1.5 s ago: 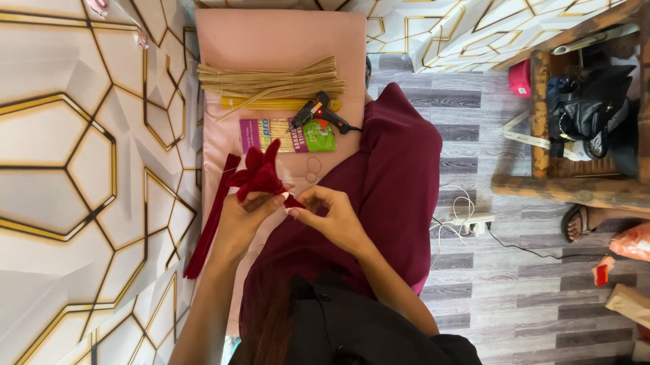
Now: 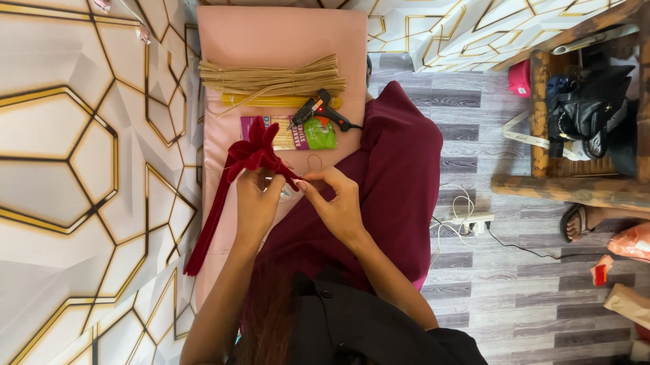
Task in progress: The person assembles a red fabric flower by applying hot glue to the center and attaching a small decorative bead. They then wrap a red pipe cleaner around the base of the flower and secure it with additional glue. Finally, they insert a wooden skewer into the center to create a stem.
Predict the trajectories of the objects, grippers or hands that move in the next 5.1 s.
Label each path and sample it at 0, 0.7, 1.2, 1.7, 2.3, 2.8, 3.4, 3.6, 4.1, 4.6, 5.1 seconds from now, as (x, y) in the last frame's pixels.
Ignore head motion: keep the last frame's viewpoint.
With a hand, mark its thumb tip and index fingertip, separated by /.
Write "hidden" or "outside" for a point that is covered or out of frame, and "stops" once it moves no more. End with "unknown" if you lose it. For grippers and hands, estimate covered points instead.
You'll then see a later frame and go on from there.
red pipe-cleaner flower: (258, 152) (259, 144) (261, 143) (256, 145) (254, 144) (253, 145) (257, 143) (253, 144) (268, 130) (261, 140) (259, 144)
left hand: (285, 176)/(284, 159) (292, 176)/(288, 172) (295, 174)/(284, 175) (284, 170)/(282, 173) (282, 173)/(280, 170) (283, 177)/(278, 169) (295, 177)/(283, 166) (289, 173)/(281, 164) (291, 174)/(280, 161) (291, 176)/(283, 168) (290, 176)/(282, 175)
right hand: (298, 183)/(300, 177) (301, 175)/(302, 171) (306, 172)/(307, 169) (309, 167)/(308, 163) (303, 172)/(304, 167) (297, 175)/(298, 168) (293, 183)/(296, 174) (295, 179)/(298, 171) (298, 177)/(297, 170) (285, 184)/(282, 182) (290, 180)/(286, 177)

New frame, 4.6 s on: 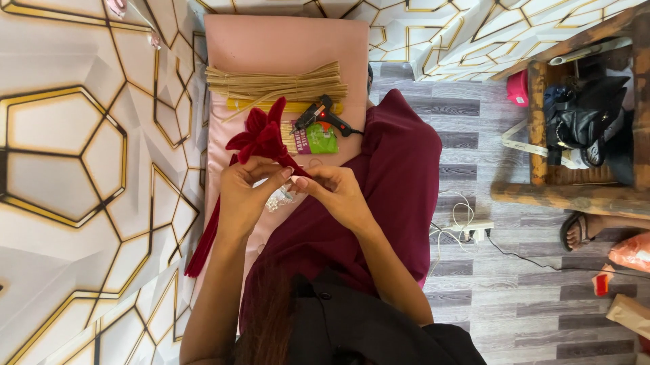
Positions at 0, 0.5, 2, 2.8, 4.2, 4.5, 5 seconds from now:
red pipe-cleaner flower: (264, 139) (262, 143) (249, 142) (197, 151) (196, 145) stops
purple and green skewer packet: (296, 138) (296, 138) (296, 138) (296, 138) (284, 134) (281, 137) (279, 139)
left hand: (292, 175)/(285, 167) (291, 175)/(284, 173) (290, 172)/(284, 174) (237, 161)/(232, 168) (230, 155)/(229, 164) stops
right hand: (286, 182)/(284, 180) (291, 178)/(288, 175) (284, 183)/(279, 187) (314, 141)/(310, 135) (323, 144)/(329, 129) (321, 149)/(327, 143) (323, 146)/(328, 137)

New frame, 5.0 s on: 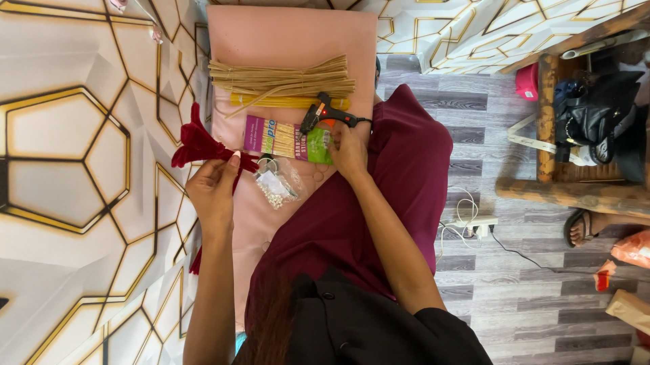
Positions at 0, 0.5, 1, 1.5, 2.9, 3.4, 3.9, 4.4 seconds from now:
red pipe-cleaner flower: (202, 145) (204, 144) (205, 144) (201, 145) (254, 145) (295, 145) (222, 147) (218, 144)
black hot glue gun: (323, 112) (323, 112) (323, 112) (323, 112) (323, 112) (323, 112) (321, 112) (335, 99)
wooden skewer: hidden hidden hidden hidden (373, 141) (340, 148) (267, 132) (262, 129)
purple and green skewer packet: (287, 140) (288, 140) (289, 141) (288, 141) (301, 149) stops
left hand: (238, 156)/(237, 164) (240, 155)/(239, 165) (241, 156)/(240, 162) (237, 157)/(236, 164) (291, 170)/(283, 171) (319, 179)/(313, 183) (266, 167)/(259, 176) (259, 164)/(253, 177)
right hand: (331, 144)/(335, 135) (326, 146)/(333, 138) (330, 142)/(330, 136) (326, 141)/(334, 136) (401, 143)/(404, 138) (364, 136)/(359, 134) (327, 130)/(340, 108) (334, 117)/(351, 98)

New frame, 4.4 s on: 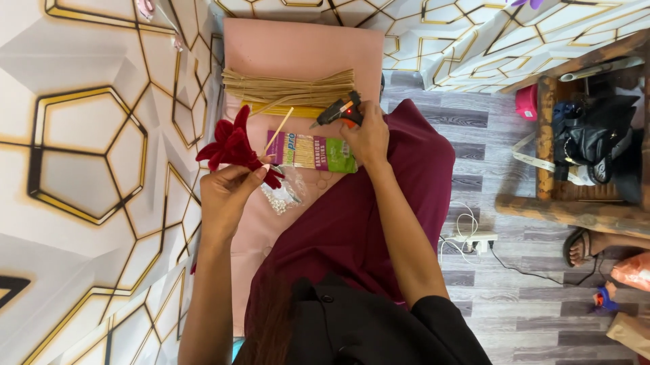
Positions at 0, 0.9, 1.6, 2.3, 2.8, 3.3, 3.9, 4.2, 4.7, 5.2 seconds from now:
black hot glue gun: (343, 111) (341, 109) (340, 115) (350, 111) (358, 107) (362, 106) (358, 112) stops
right hand: (342, 128)/(359, 110) (344, 121)/(362, 111) (343, 125)/(360, 114) (352, 122)/(370, 113) (357, 116)/(375, 110) (360, 115)/(378, 111) (357, 122)/(374, 114) (352, 125)/(369, 119) (353, 124)/(370, 117) (355, 122)/(373, 115)

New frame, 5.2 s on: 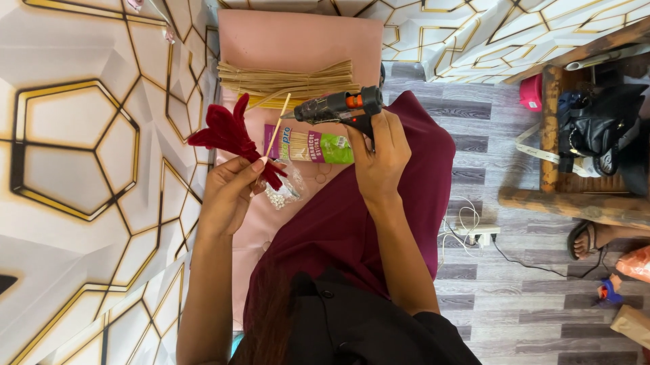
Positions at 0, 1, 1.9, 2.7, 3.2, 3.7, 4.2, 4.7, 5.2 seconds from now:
red pipe-cleaner flower: (229, 133) (233, 137) (239, 142) (233, 140) (234, 139) (233, 140) (226, 139) (228, 138) (251, 143)
black hot glue gun: (345, 107) (360, 103) (373, 101) (344, 111) (340, 113) (345, 114) (349, 106) (333, 125) (338, 130)
wooden skewer: (276, 129) (278, 134) (280, 135) (267, 135) (268, 133) (269, 130) (263, 133) (265, 134) (293, 138)
left hand: (260, 165)/(258, 172) (265, 167)/(262, 176) (272, 171)/(269, 173) (263, 166)/(259, 166) (259, 168)/(253, 158) (257, 167)/(252, 155) (265, 163)/(258, 168) (267, 161)/(263, 171) (285, 169)/(279, 178)
right hand: (347, 115)/(365, 107) (358, 113)/(375, 111) (362, 110)/(388, 111) (346, 119)/(364, 113) (343, 122)/(363, 112) (345, 122)/(364, 113) (343, 121)/(365, 109) (334, 139)/(349, 125) (289, 142)/(277, 136)

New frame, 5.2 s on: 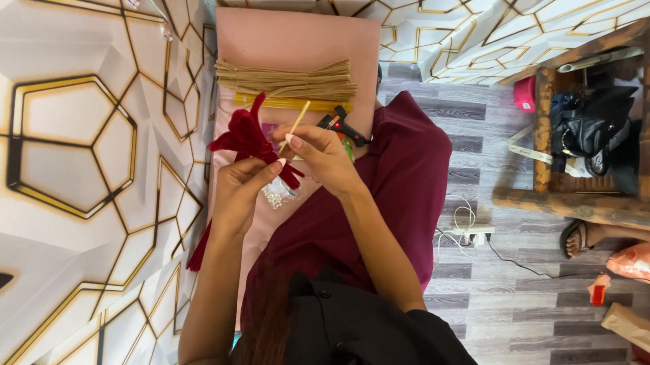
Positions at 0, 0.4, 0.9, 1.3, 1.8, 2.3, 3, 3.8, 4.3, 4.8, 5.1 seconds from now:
red pipe-cleaner flower: (249, 138) (241, 133) (235, 131) (243, 127) (240, 125) (239, 126) (245, 122) (248, 123) stops
wooden skewer: (290, 134) (328, 138) (312, 168) (321, 165) (331, 160) (318, 168) (312, 163) (310, 162) (312, 164) (314, 170) (315, 168)
left hand: (282, 165)/(277, 174) (279, 158)/(276, 168) (278, 150)/(274, 161) (284, 153)/(281, 155) (275, 147)/(274, 147) (272, 147)/(272, 145) (273, 150)/(275, 144) (274, 153)/(277, 145) (276, 158)/(277, 146) (280, 163)/(283, 157) (281, 163)/(283, 152)
right hand: (287, 138)/(274, 132) (331, 127)/(314, 127) (293, 165)/(289, 165) (294, 164)/(294, 161) (311, 160)/(306, 149) (318, 171)/(314, 142) (312, 167)/(308, 138) (311, 164)/(301, 138) (309, 166)/(298, 139) (314, 173)/(304, 150) (316, 172)/(305, 151)

